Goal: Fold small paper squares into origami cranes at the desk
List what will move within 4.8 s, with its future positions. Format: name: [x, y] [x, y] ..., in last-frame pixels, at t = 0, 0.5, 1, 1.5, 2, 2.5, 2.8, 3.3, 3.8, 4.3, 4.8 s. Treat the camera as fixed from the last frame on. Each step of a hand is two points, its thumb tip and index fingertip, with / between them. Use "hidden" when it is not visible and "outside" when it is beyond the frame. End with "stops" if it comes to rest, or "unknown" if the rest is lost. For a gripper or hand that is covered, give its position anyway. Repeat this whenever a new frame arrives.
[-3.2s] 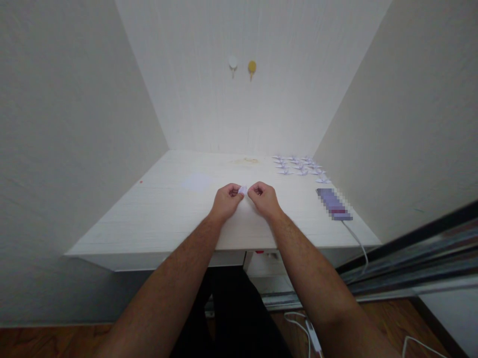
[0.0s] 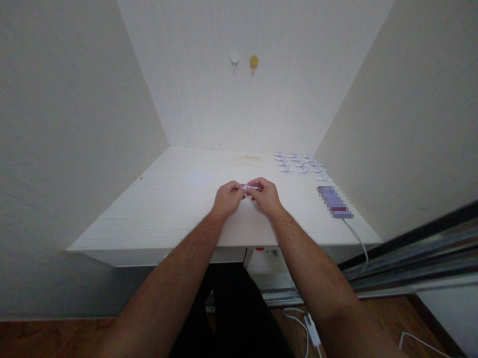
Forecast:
right hand: [246, 189]/[248, 186] [246, 190]/[249, 191] [250, 186]/[251, 188] [253, 188]/[255, 190] [252, 189]/[253, 193] [253, 187]/[255, 190] [256, 188]/[259, 190] [258, 189]/[260, 194] [259, 187]/[261, 192] [259, 185]/[258, 189] [262, 186]/[264, 189]

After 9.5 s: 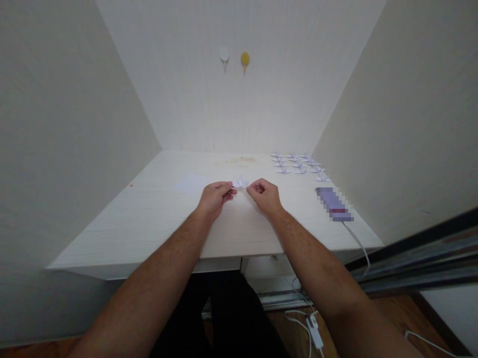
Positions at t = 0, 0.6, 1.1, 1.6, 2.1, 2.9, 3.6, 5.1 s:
lavender origami crane: [240, 184] [244, 186] [299, 176] [306, 178] stops
pale lavender paper square: [190, 185] [190, 185] [190, 185] [190, 185] [190, 185] [190, 185] [190, 185] [219, 190]
left hand: [234, 184]/[233, 186] [240, 190]/[238, 191] [240, 188]/[240, 192] [241, 189]/[240, 192] [240, 189]/[240, 193] [240, 189]/[240, 193] [242, 190]/[240, 194] [217, 197]/[212, 187]
right hand: [248, 188]/[250, 190] [254, 185]/[254, 189] [311, 175]/[309, 178] [315, 179]/[314, 179] [314, 179]/[314, 178] [314, 178]/[313, 178] [305, 176]/[305, 179] [259, 182]/[258, 186]

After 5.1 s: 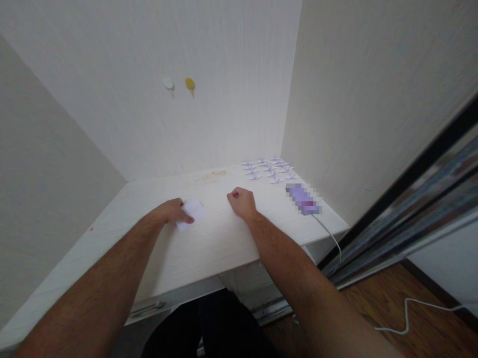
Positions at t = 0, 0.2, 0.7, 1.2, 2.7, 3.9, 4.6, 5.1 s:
pale lavender paper square: [190, 213] [195, 211] [205, 202] [206, 202] [206, 205] [205, 196] [203, 202] [207, 207]
left hand: [191, 219]/[186, 210] [197, 218]/[194, 210] [212, 205]/[201, 198] [204, 199]/[201, 202] [204, 201]/[200, 204] [203, 201]/[204, 194] [206, 201]/[203, 198] [208, 201]/[207, 203]
right hand: [230, 195]/[230, 199] [230, 195]/[231, 199] [221, 192]/[222, 200] [223, 200]/[225, 203] [221, 201]/[230, 203] [225, 193]/[231, 193] [220, 201]/[227, 186] [220, 202]/[225, 200]

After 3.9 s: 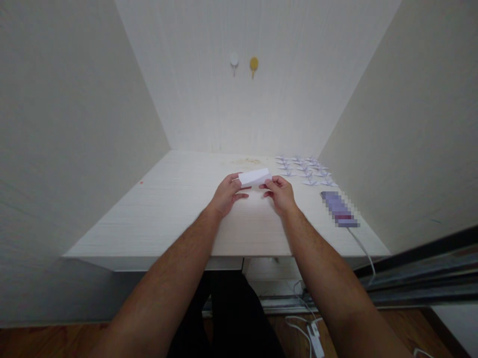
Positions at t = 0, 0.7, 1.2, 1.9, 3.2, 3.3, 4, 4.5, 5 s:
pale lavender paper square: [254, 178] [249, 183] [251, 189] [251, 191] [249, 191] [249, 192] [251, 194] [250, 196] [254, 199]
left hand: [244, 182]/[243, 176] [246, 183]/[241, 180] [247, 184]/[244, 185] [246, 183]/[243, 186] [243, 183]/[240, 187] [244, 184]/[240, 188] [245, 184]/[241, 189] [247, 187]/[242, 191] [251, 189]/[248, 192]
right hand: [265, 180]/[268, 182] [258, 187]/[264, 174] [257, 188]/[260, 187] [256, 188]/[259, 191] [255, 189]/[259, 193] stops

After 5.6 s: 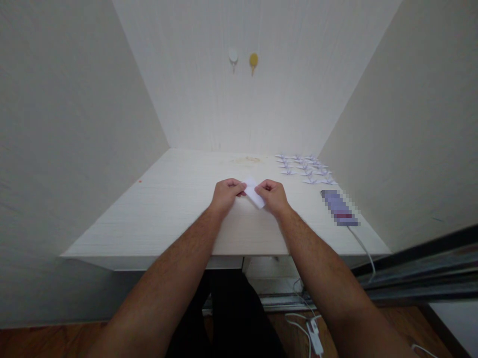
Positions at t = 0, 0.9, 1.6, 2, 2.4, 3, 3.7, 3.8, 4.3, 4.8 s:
left hand: [248, 184]/[244, 188] [251, 190]/[248, 194] [247, 186]/[246, 188] [248, 186]/[247, 189] [251, 188]/[246, 195] [254, 190]/[248, 196] stops

